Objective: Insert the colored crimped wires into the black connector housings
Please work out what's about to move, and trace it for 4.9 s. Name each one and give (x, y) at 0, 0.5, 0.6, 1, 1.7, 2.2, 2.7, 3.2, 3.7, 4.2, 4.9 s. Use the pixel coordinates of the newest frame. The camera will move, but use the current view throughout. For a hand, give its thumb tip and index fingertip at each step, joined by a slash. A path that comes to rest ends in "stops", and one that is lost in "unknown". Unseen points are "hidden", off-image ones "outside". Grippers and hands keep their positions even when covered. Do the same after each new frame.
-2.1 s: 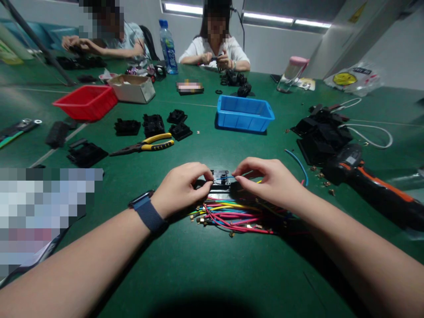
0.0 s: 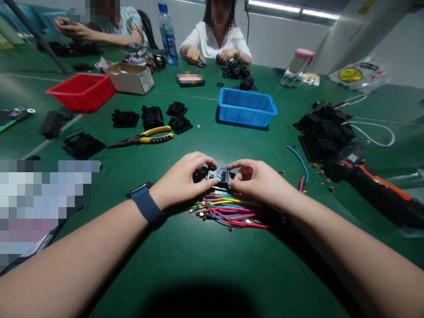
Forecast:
black connector housing with metal plate: (217, 177) (217, 176) (216, 176) (215, 176) (214, 178) (215, 178) (213, 179) (211, 169) stops
yellow-green crimped wire: hidden (278, 171) (278, 171) (278, 171) (278, 171) (278, 171) (278, 171) (254, 182) (270, 144) (252, 153) (252, 181)
thin blue wire: (234, 183) hidden hidden hidden (237, 189) (237, 189) (237, 189) (236, 175) stops
left hand: (217, 182)/(218, 169) (222, 183)/(223, 170) (222, 183)/(224, 169) (221, 183)/(224, 169) (222, 184)/(222, 170) (222, 184)/(221, 169) (221, 185)/(221, 171) (213, 172)/(213, 160) (213, 171)/(213, 158) (216, 174)/(214, 176) (219, 183)/(219, 183)
right hand: (232, 185)/(225, 172) (229, 185)/(222, 172) (229, 185)/(222, 173) (229, 185)/(221, 172) (239, 191)/(231, 187) unknown

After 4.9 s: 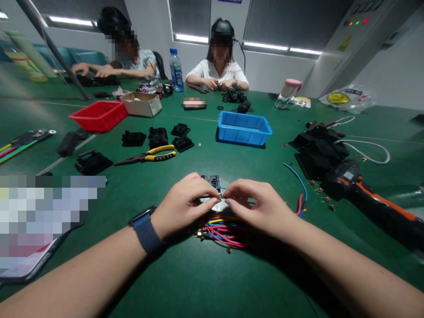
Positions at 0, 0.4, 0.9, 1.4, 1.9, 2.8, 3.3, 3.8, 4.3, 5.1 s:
black connector housing with metal plate: (210, 184) (209, 186) (216, 194) stops
yellow-green crimped wire: (248, 199) (247, 191) (252, 189) (251, 195) (248, 197) hidden hidden hidden hidden hidden
left hand: (218, 200)/(218, 201) (214, 193)/(213, 179) (217, 198)/(217, 188) stops
right hand: (230, 203)/(225, 202) (236, 195)/(233, 196) (237, 194)/(237, 193) (237, 201)/(233, 201) (237, 200)/(233, 201) (238, 199)/(235, 199) (236, 200)/(233, 200) (234, 201)/(231, 202) stops

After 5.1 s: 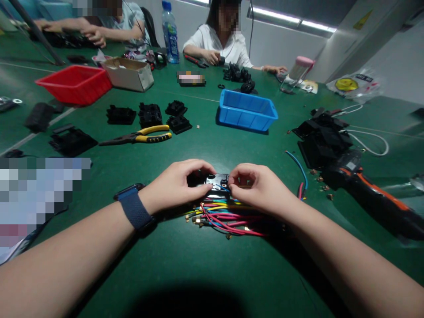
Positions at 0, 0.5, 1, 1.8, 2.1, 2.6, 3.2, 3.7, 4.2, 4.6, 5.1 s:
right hand: (234, 189)/(231, 190) (223, 185)/(223, 181) (222, 187)/(226, 182) (226, 184)/(226, 185) (233, 184)/(235, 185) (230, 187)/(233, 190) (230, 187)/(235, 189) (231, 187)/(235, 190) (228, 188)/(235, 190) (232, 187)/(238, 189) (230, 186)/(240, 189)

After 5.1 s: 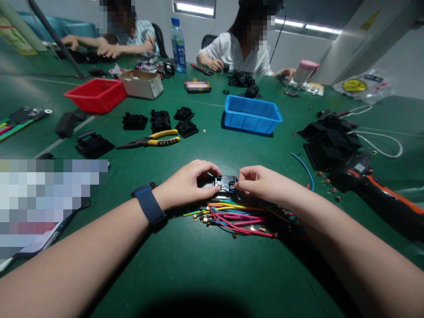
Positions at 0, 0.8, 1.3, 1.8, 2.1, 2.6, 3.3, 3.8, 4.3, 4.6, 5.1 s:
left hand: (220, 189)/(221, 178) (220, 188)/(222, 178) (220, 188)/(222, 178) (220, 188)/(222, 177) (219, 188)/(222, 177) (219, 188)/(221, 178) (224, 184)/(223, 176) (234, 187)/(231, 180) (234, 186)/(230, 180) (233, 188)/(231, 180) (228, 186)/(230, 180)
right hand: (236, 186)/(245, 190) (240, 190)/(245, 191) (240, 188)/(246, 191) (238, 188)/(244, 192) (238, 189)/(245, 191) (234, 186)/(248, 191) (237, 188)/(247, 192) (241, 188)/(252, 198) stops

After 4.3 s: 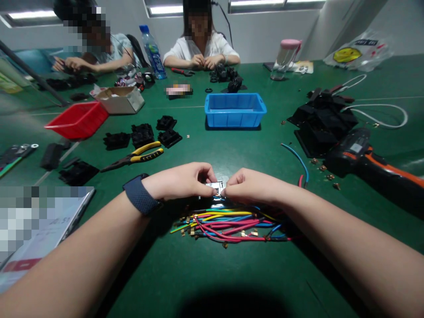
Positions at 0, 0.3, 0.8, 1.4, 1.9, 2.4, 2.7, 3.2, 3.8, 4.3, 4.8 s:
black connector housing with metal plate: (215, 189) (213, 189) (213, 192) (211, 192) (211, 192) (210, 192) (210, 193) (210, 192) (210, 190) (208, 191) (207, 193)
left hand: (217, 195)/(215, 187) (216, 196)/(214, 187) (211, 196)/(214, 188) (204, 197)/(213, 189) (203, 198)/(211, 189) (205, 196)/(202, 189) (203, 198)/(192, 195) (204, 196)/(198, 189) (206, 195)/(200, 190) (203, 190)/(201, 188) (202, 187)/(201, 189)
right hand: (224, 195)/(240, 202) (224, 195)/(238, 202) (224, 196)/(238, 201) (224, 195)/(237, 203) (225, 196)/(238, 202) (223, 195)/(240, 200) (224, 195)/(239, 199) (223, 195)/(239, 200) (217, 193)/(234, 199) (216, 195)/(234, 198) (209, 188)/(231, 195)

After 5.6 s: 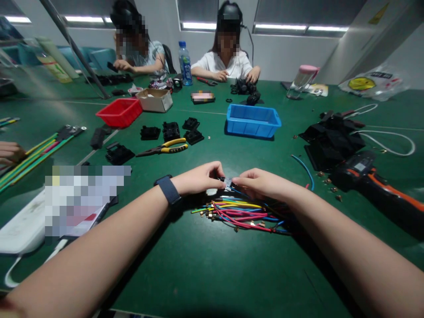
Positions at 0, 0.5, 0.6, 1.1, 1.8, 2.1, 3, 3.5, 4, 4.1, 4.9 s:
green crimped wire: hidden hidden hidden hidden hidden hidden hidden (286, 194) (284, 191) (284, 191) (281, 186)
right hand: (231, 183)/(246, 192) (231, 187)/(246, 194) (232, 187)/(247, 194) (235, 186)/(245, 190) (239, 188)/(238, 182) (237, 189)/(242, 187) (250, 181)/(246, 181) (276, 201)/(274, 204) (273, 211)/(279, 212) (272, 211)/(277, 212) (276, 180)/(278, 182)

